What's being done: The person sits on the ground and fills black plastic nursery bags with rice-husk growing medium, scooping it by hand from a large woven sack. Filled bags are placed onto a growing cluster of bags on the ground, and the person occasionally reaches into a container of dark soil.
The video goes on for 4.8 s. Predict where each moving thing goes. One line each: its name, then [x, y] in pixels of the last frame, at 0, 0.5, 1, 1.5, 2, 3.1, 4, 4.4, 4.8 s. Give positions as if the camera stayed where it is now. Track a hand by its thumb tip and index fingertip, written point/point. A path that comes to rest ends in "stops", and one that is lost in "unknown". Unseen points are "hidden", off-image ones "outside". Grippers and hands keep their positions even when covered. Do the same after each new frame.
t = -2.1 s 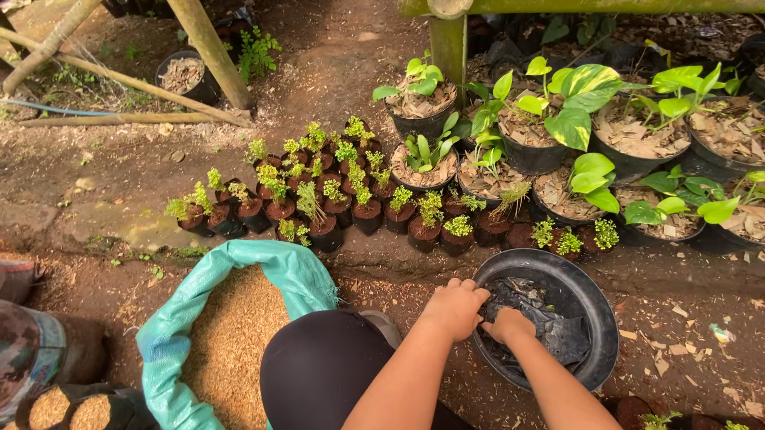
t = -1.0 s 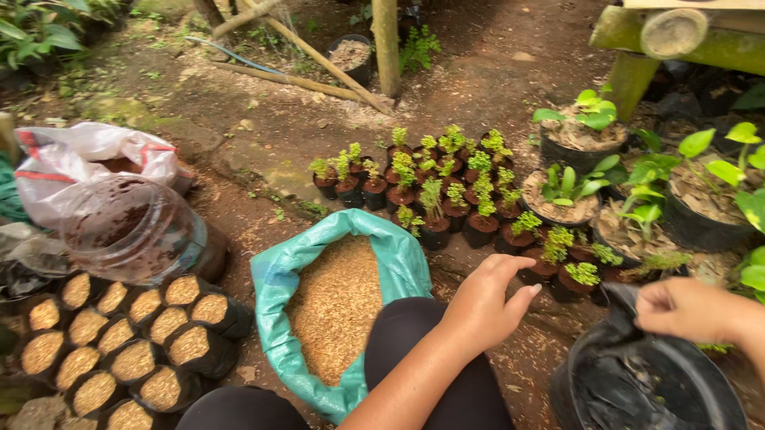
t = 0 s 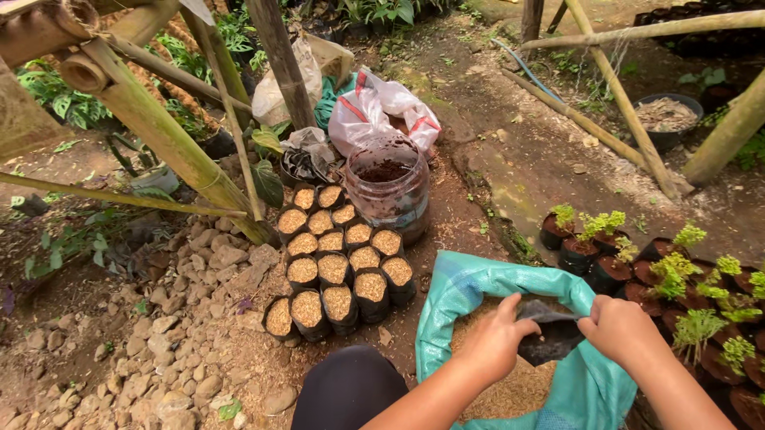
black plastic nursery bag: [549, 332] [513, 316] [538, 332] [539, 348] [532, 353] [513, 330] [533, 318] [525, 321] [521, 339]
left hand: [512, 340]/[537, 330] [494, 320]/[498, 284] [514, 336]/[539, 309] [510, 341]/[543, 316] [513, 343]/[546, 320] [469, 299]/[525, 305] [510, 325]/[522, 327] [500, 320]/[516, 320] [493, 307]/[529, 318]
right hand: [583, 324]/[598, 323] [524, 322]/[521, 312] [528, 347]/[518, 334] [522, 362]/[521, 352] [521, 366]/[513, 357] [513, 346]/[517, 314] [522, 328]/[525, 295] [524, 341]/[522, 300] [515, 347]/[508, 335]

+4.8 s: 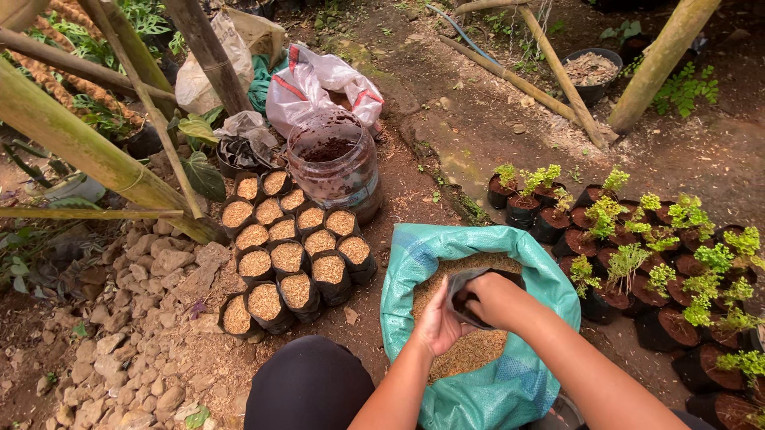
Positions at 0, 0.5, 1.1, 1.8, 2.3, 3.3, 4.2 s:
black plastic nursery bag: [471, 299] [471, 306] [464, 313] [475, 313] [473, 308] [472, 316] [467, 315]
left hand: [442, 272]/[478, 277] [448, 276]/[481, 284] [447, 282]/[479, 288] [454, 285]/[488, 292] [448, 278]/[490, 296] [466, 291]/[498, 304] [454, 286]/[490, 294]
right hand: [467, 308]/[460, 297] [470, 338]/[473, 313] [512, 342]/[468, 326] [496, 330]/[476, 317] [490, 333]/[484, 320] [481, 341]/[471, 328] [475, 334]/[473, 323]

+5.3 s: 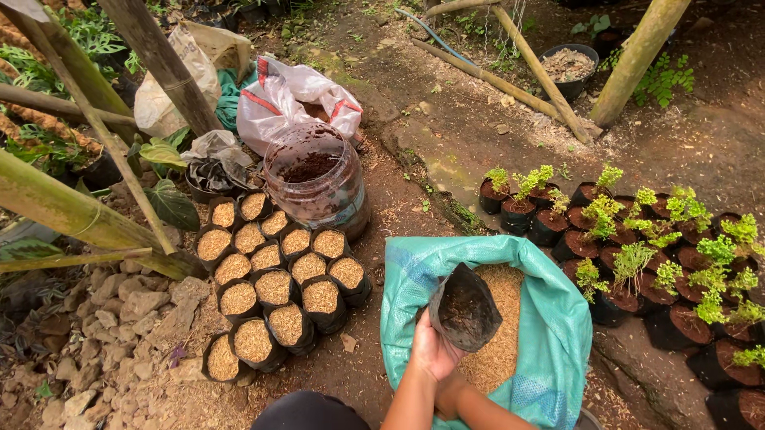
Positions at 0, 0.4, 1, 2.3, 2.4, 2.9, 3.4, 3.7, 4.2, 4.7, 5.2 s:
black plastic nursery bag: [465, 308] [458, 303] [466, 303] [469, 320] [477, 324] [485, 328] [490, 332] [489, 335] [483, 322] [478, 315] [490, 321]
left hand: [435, 288]/[470, 279] [429, 284]/[462, 278] [434, 280]/[473, 279] [430, 300]/[472, 290] [434, 304]/[474, 294] [441, 304]/[480, 297] [453, 305]/[492, 302] [454, 307]/[496, 303] [456, 309]/[493, 301] [434, 303]/[478, 294] [457, 301]/[501, 289]
right hand: [431, 413]/[410, 394] [468, 352]/[450, 313] [455, 351]/[445, 307] [515, 319]/[507, 293] [511, 315]/[504, 289] [508, 327]/[502, 302] [508, 332]/[499, 295] [508, 335]/[492, 298] [496, 312]/[487, 295] [508, 325]/[499, 321] [509, 316]/[511, 302]

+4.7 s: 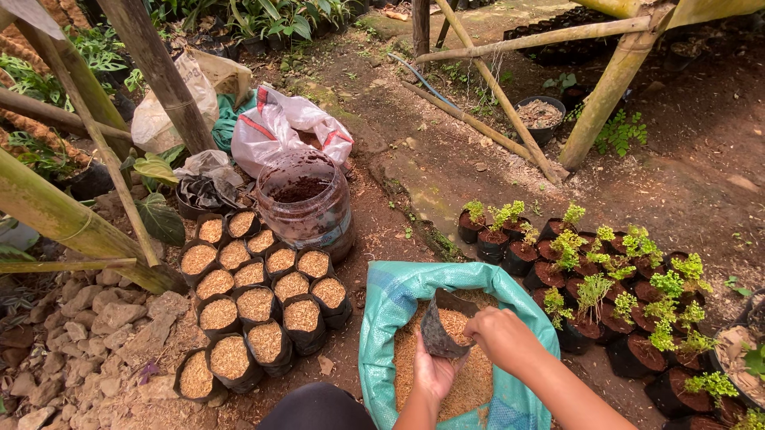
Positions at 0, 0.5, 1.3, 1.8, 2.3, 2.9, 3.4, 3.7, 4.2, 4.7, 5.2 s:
black plastic nursery bag: [448, 326] [458, 331] [472, 349] [467, 344] [467, 344] [473, 363] [477, 366] [465, 347] [459, 343] [448, 328] [446, 328]
left hand: [408, 312]/[449, 306] [429, 310]/[469, 301] [444, 310]/[495, 324] [446, 318]/[474, 322] [435, 303]/[486, 324] [438, 312]/[491, 338] [451, 322]/[495, 334] [435, 321]/[483, 336] [423, 318]/[460, 326] [412, 310]/[455, 314] [410, 312]/[453, 314]
right hand: [475, 336]/[467, 333] [476, 328]/[478, 316] [481, 320]/[470, 291] [492, 329]/[476, 314] [487, 328]/[482, 305] [465, 350]/[457, 336] [468, 344]/[464, 335] [477, 343]/[473, 336] [491, 327]/[488, 315] [487, 428]/[478, 416] outside

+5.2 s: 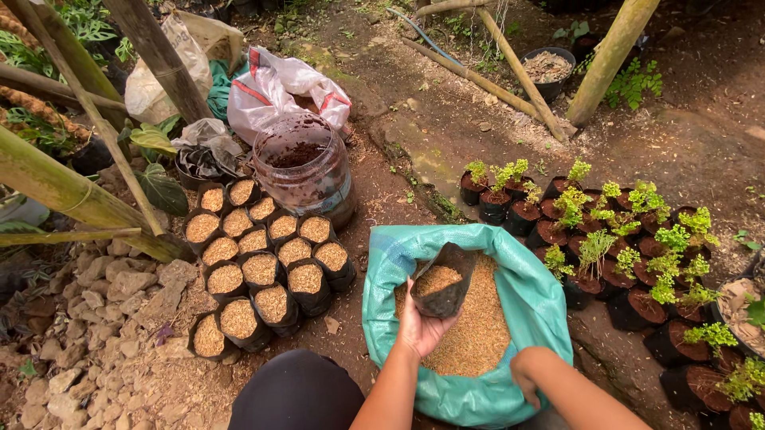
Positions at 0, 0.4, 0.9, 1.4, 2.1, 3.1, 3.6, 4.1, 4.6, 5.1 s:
black plastic nursery bag: [441, 283] [443, 286] [446, 285] [448, 289] [449, 288] [446, 293] [442, 294] stops
left hand: [406, 268]/[449, 270] [409, 271]/[451, 276] [410, 266]/[447, 274] [414, 266]/[457, 272] [411, 265]/[448, 273] [408, 270]/[449, 281] [401, 275]/[439, 283] stops
right hand: [547, 428]/[538, 403] [452, 358]/[449, 358] [445, 339]/[436, 338] [461, 321]/[458, 313] [449, 377]/[429, 338] [472, 378]/[446, 344] [462, 315]/[462, 286] [468, 276]/[468, 245] [460, 305]/[445, 268] [462, 307]/[444, 276]

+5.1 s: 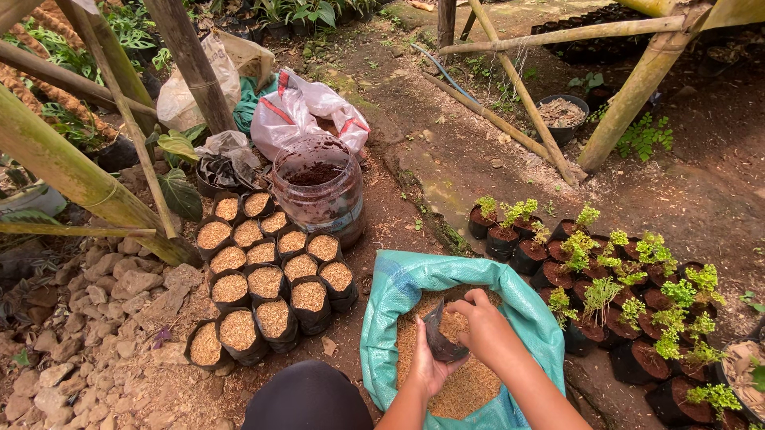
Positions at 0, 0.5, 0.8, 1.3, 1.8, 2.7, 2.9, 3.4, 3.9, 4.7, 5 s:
black plastic nursery bag: [447, 331] [454, 336] [460, 343] [462, 337] [461, 340] [459, 333] [460, 337] [461, 325] [473, 318] [454, 320] [453, 321]
left hand: [412, 307]/[448, 314] [426, 310]/[473, 323] [430, 307]/[473, 320] [429, 307]/[475, 320] [432, 306]/[467, 324] [428, 302]/[463, 312] [434, 303]/[461, 314] [425, 296]/[464, 303] [437, 294]/[477, 299] [418, 285]/[451, 295] [417, 284]/[450, 289]
right hand: [466, 340]/[451, 308] [461, 321]/[462, 318] [473, 324]/[464, 306] [477, 310]/[470, 307] [470, 333]/[460, 326] [473, 314]/[467, 309] [474, 325]/[464, 316] [508, 297]/[493, 290] [494, 324]/[488, 314] [443, 356]/[456, 308] [450, 377]/[460, 344]

